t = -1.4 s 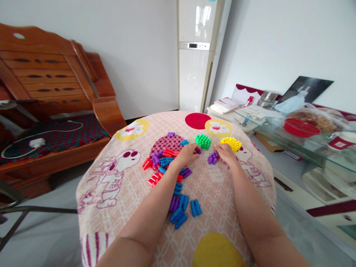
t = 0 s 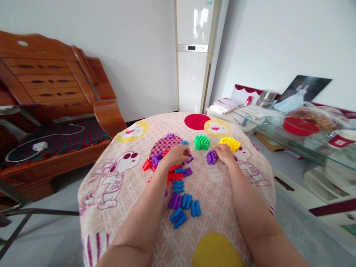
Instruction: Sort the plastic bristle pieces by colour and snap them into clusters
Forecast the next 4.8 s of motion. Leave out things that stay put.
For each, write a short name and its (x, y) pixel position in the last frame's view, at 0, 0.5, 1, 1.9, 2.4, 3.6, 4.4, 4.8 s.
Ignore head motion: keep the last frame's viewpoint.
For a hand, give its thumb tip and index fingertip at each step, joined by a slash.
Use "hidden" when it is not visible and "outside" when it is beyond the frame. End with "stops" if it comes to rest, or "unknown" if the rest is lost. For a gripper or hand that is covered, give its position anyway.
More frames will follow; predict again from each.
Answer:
purple bristle piece: (190, 159) (205, 156) hidden hidden hidden hidden hidden hidden
purple bristle piece: (187, 172) (187, 172) (187, 172) (204, 153) hidden hidden hidden hidden
purple bristle piece: (159, 156) (159, 156) (159, 156) (159, 156) hidden (155, 151) (179, 144) (200, 154)
left hand: (188, 159)/(190, 158) (202, 157)/(207, 154) (187, 160)/(189, 160) (200, 151)/(204, 149) (184, 152)/(190, 149) (155, 154)/(156, 150) (175, 147)/(180, 143) (199, 158)/(198, 155)

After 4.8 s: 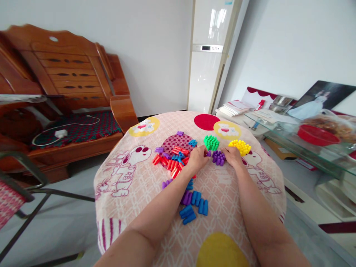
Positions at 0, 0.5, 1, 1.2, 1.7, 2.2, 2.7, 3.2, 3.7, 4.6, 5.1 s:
purple bristle piece: (159, 150) (159, 150) (161, 149) (160, 146) (204, 157) (212, 158) hidden hidden hidden hidden hidden
purple bristle piece: (166, 155) (166, 155) (166, 155) (166, 155) (166, 155) (166, 155) (168, 150) (169, 146) (206, 157) hidden hidden
left hand: (208, 158)/(207, 155) (202, 154)/(203, 150) (159, 151)/(160, 149) (162, 149)/(162, 146) (204, 155)/(206, 153) (209, 161)/(214, 159) (173, 146)/(173, 145) (171, 149)/(174, 146) (206, 161)/(208, 155) (186, 135)/(185, 128) (183, 138)/(184, 137)

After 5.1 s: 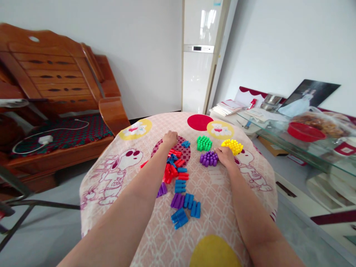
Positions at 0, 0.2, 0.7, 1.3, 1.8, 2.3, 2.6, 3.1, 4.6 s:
purple bristle piece: (177, 137) (180, 139) (213, 162) hidden hidden hidden hidden hidden hidden
purple bristle piece: (162, 190) (162, 190) (162, 190) (161, 190) (161, 191) (182, 169) (203, 162) hidden hidden
purple bristle piece: (177, 201) (177, 201) (177, 201) (177, 201) (177, 201) (177, 201) (177, 201) (177, 201) (198, 156)
left hand: (175, 140)/(177, 138) (178, 143)/(182, 140) (211, 167)/(213, 164) (199, 157)/(202, 152) (159, 183)/(157, 185) (179, 167)/(184, 166) (199, 161)/(205, 162) (187, 178)/(189, 180) (192, 158)/(200, 151)

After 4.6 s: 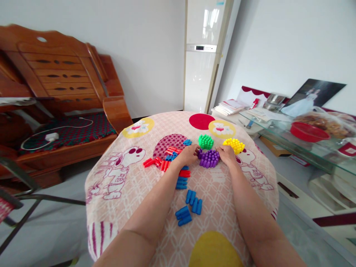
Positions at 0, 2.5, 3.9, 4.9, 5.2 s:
bunch of blue bristle pieces: (190, 206) (186, 208) (168, 191) (172, 194) (172, 194)
red bristle piece: hidden hidden (161, 180) (239, 167) (243, 166)
right hand: (217, 148)/(217, 154) (179, 222)/(184, 190) (160, 181)/(160, 178) (240, 171)/(238, 170) (245, 169)/(243, 165)

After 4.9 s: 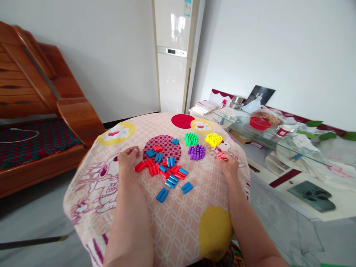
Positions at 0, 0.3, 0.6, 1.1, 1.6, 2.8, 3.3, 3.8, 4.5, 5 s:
red bristle piece: (140, 166) (140, 166) (140, 166) (145, 164) (192, 150) (220, 152) (220, 151) (221, 152) stops
left hand: (138, 150)/(138, 148) (137, 150)/(138, 148) (140, 153)/(141, 151) (146, 164)/(146, 159) (191, 149)/(188, 147) (155, 146)/(154, 144) (150, 146)/(149, 145) (138, 147)/(139, 144) (146, 152)/(146, 145) (161, 161)/(163, 157)
right hand: (222, 158)/(220, 158) (225, 156)/(223, 153) (223, 156)/(222, 153) (214, 159)/(212, 160) (205, 161)/(206, 163) (223, 156)/(224, 157) (222, 155)/(224, 156) (223, 155)/(225, 157) (215, 156)/(215, 160) (215, 155)/(215, 160)

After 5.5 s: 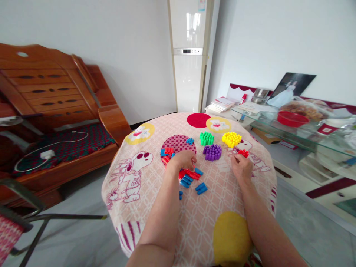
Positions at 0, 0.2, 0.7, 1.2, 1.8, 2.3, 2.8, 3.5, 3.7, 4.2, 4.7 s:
red bristle piece: (192, 160) (191, 161) (201, 163) (216, 163) (239, 153) (239, 155) hidden hidden hidden hidden hidden
red bristle piece: hidden hidden hidden hidden hidden (179, 175) (176, 174) (197, 159) (199, 163) (210, 157) (234, 155)
blue bristle piece: hidden hidden hidden hidden hidden (177, 168) (177, 168) (194, 157) (194, 160) (193, 155) (188, 152)
left hand: (191, 170)/(196, 165) (189, 167)/(192, 167) (202, 160)/(202, 160) (215, 159)/(217, 160) (195, 152)/(196, 152) (172, 146)/(172, 146) (163, 147)/(165, 146) (196, 155)/(196, 154) (197, 158)/(197, 156) (196, 153)/(195, 151) (191, 149)/(188, 148)
right hand: (232, 156)/(232, 160) (231, 156)/(230, 160) (211, 165)/(211, 164) (217, 165)/(217, 166) (240, 156)/(238, 157) (227, 158)/(227, 163) (176, 179)/(178, 180) (201, 164)/(200, 162) (204, 161)/(204, 159) (214, 157)/(213, 159) (236, 158)/(236, 160)

